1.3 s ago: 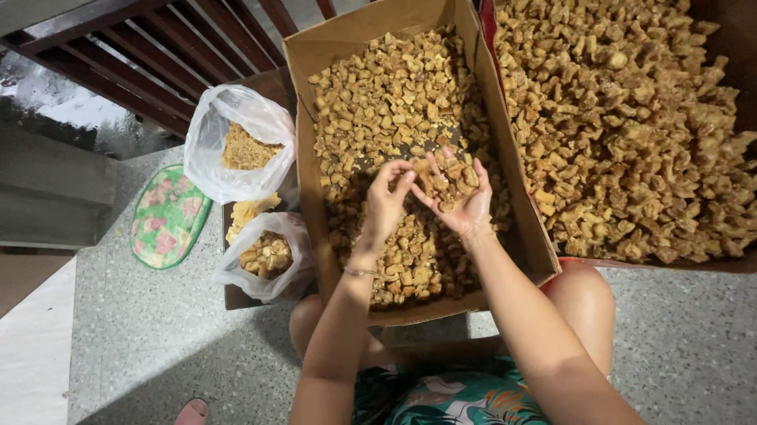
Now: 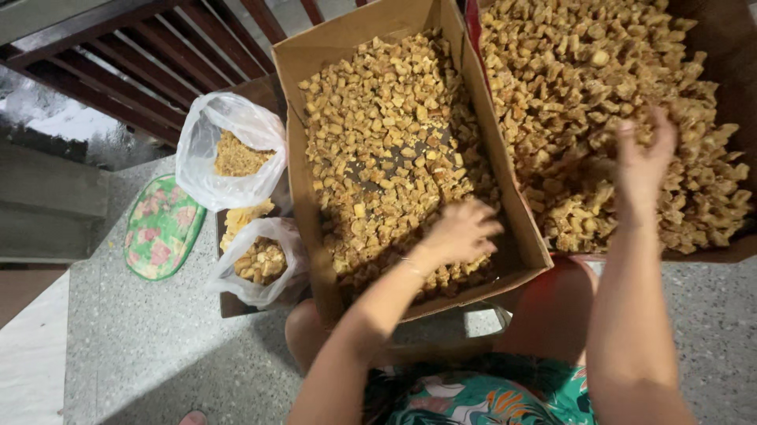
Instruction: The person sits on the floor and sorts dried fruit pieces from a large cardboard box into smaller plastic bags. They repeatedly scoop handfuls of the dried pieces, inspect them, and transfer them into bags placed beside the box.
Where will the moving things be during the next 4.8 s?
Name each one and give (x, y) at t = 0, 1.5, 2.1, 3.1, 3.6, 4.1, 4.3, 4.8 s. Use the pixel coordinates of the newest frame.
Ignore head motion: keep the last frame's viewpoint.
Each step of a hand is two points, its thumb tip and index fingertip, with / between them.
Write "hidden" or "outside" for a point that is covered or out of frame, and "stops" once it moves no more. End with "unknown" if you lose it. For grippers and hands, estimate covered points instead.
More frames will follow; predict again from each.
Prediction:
handful of golden dried pieces: hidden (429, 192) (432, 194) (436, 193) (637, 106) hidden hidden hidden
left hand: (493, 247)/(493, 228) (389, 220)/(379, 206) (403, 204)/(401, 199) (399, 192)/(406, 184) (364, 219)/(335, 194) (368, 212)/(345, 203) (370, 193)/(372, 198) (398, 191)/(389, 169)
right hand: (621, 122)/(652, 110) (448, 164)/(422, 160) (448, 171)/(427, 169) (455, 168)/(426, 162) (676, 71)/(651, 71) (501, 127)/(498, 131) (437, 164)/(425, 165) (452, 164)/(422, 157)

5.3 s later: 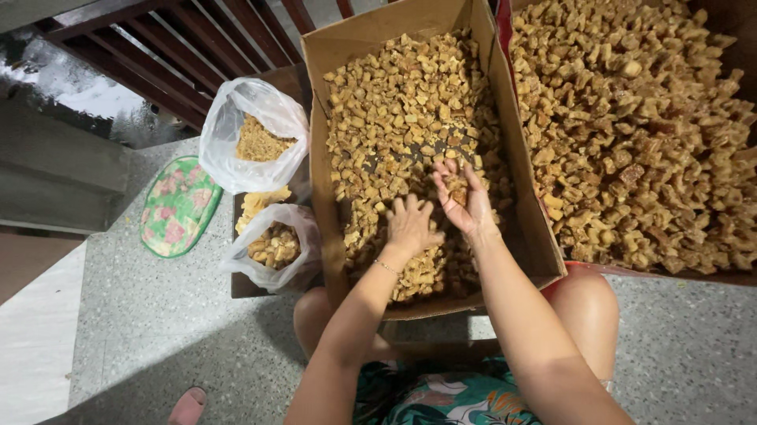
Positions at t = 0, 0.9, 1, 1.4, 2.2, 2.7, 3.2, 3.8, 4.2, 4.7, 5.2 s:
left hand: (442, 240)/(428, 208) (457, 169)/(458, 170) (434, 158)/(443, 154) (429, 170)/(429, 168) (422, 162)/(427, 154) (391, 243)/(376, 217) (381, 245)/(379, 226) (433, 169)/(428, 148) (400, 150)/(407, 151) (435, 156)/(442, 170) (425, 154)/(439, 169)
right hand: (469, 163)/(449, 158) (479, 167)/(440, 159) (480, 167)/(442, 157) (468, 161)/(441, 158) (463, 163)/(444, 162) (491, 161)/(458, 150) (492, 163)/(462, 152) (484, 163)/(449, 155) stops

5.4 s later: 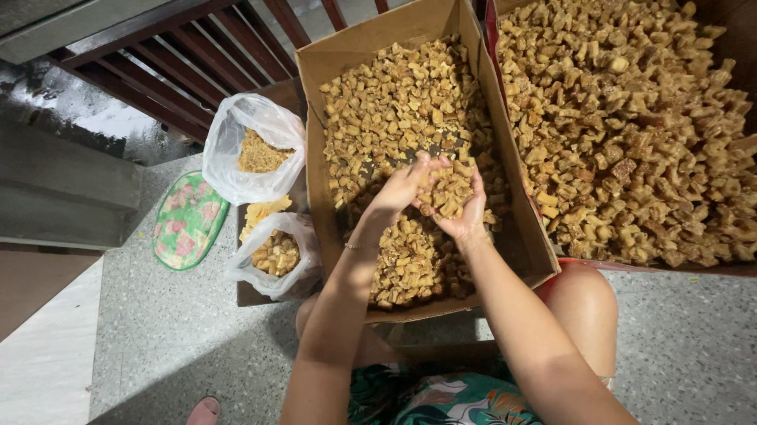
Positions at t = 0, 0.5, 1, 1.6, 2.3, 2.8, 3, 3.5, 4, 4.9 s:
handful of golden dried pieces: (448, 189) (449, 186) (648, 116) hidden hidden hidden hidden hidden hidden hidden
handful of golden dried pieces: hidden hidden hidden hidden hidden hidden hidden hidden (473, 183) (444, 192)
pile of small golden dried pieces: (405, 144) (405, 144) (405, 144) (400, 162) (404, 163) (400, 157) stops
left hand: (423, 156)/(441, 173) (387, 171)/(392, 171) (406, 303)/(399, 253) (392, 285)/(383, 252) (391, 224)/(395, 215) (319, 195)/(324, 194) (252, 202)/(244, 198) (376, 188)/(360, 154) (417, 221)/(415, 201) (416, 275)/(417, 234)
right hand: (474, 167)/(441, 157) (476, 162)/(449, 155) (736, 61)/(712, 56) (497, 266)/(488, 232) (459, 231)/(453, 206) (449, 194)/(451, 182) (446, 202)/(448, 192) (466, 182)/(472, 169) (466, 184)/(472, 173) (471, 168)/(438, 158)

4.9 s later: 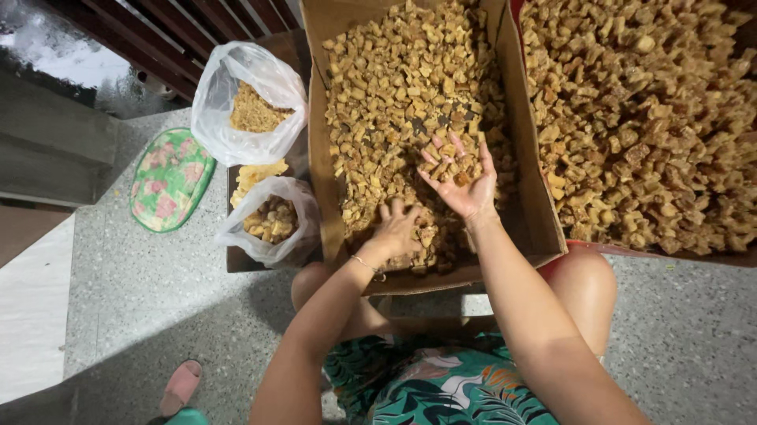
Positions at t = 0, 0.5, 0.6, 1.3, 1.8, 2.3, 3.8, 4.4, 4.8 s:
left hand: (418, 249)/(421, 208) (451, 150)/(450, 151) (470, 144)/(466, 144) (418, 192)/(418, 160) (454, 153)/(462, 138) (454, 140)/(457, 126) (391, 142)/(390, 128) (388, 180)/(383, 169) (449, 182)/(468, 141)
right hand: (486, 142)/(451, 129) (490, 144)/(445, 134) (486, 144)/(443, 137) (498, 151)/(475, 135) (495, 153)/(460, 139) (489, 145)/(451, 134) (498, 141)/(477, 132) (702, 34)/(638, 51) (533, 137)/(521, 132)

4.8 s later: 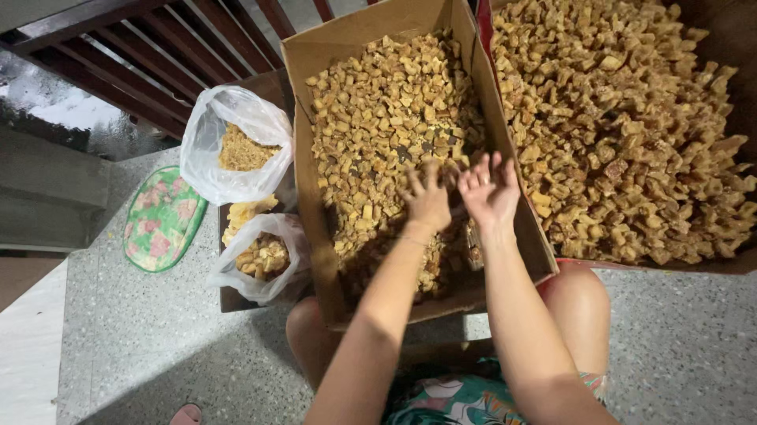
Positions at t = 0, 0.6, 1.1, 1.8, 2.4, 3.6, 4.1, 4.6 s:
handful of golden dried pieces: hidden hidden (445, 191) (468, 187) (442, 193) (490, 163) hidden hidden
left hand: (436, 208)/(450, 167) (406, 178)/(412, 166) (429, 182)/(448, 152) (425, 243)/(418, 209) (430, 175)/(439, 172) (351, 207)/(350, 200) (358, 209)/(356, 203) (364, 204)/(358, 192)
right hand: (511, 160)/(500, 157) (478, 164)/(466, 168) (467, 171)/(438, 160) (494, 168)/(469, 160) (469, 169)/(431, 164) (526, 148)/(494, 139) (647, 119)/(709, 84) (599, 99)/(628, 47)

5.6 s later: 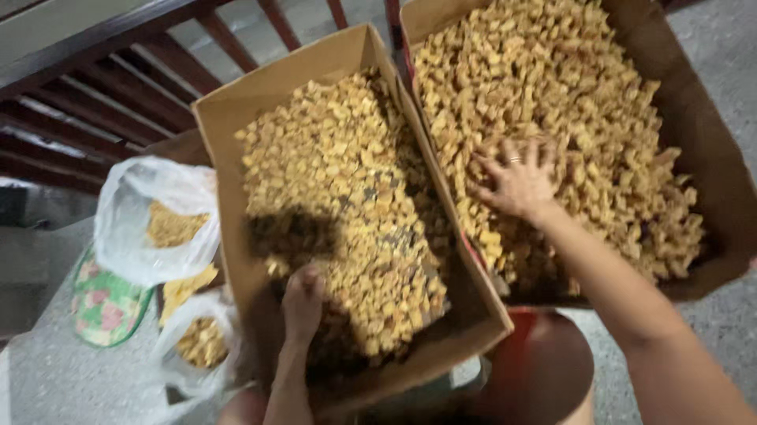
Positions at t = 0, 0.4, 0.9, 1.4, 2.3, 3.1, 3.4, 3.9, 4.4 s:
pile of small golden dried pieces: (343, 213) (343, 213) (343, 213) (377, 263) (373, 279) (387, 276) (373, 264) (371, 271) (387, 291)
left hand: (317, 277)/(311, 267) (318, 265)/(313, 253) (286, 241)/(282, 230) (297, 164)/(280, 152) (353, 250)/(352, 248) (334, 111)/(326, 99) (353, 193)/(353, 176) (325, 160)/(330, 154) (363, 220)/(364, 223)
right hand: (467, 193)/(470, 148) (548, 218)/(557, 186) (475, 241)/(472, 226) (367, 138)/(389, 100) (365, 248)/(372, 250) (333, 110)/(341, 98) (349, 202)/(345, 168) (362, 151)/(369, 129) (391, 221)/(400, 227)

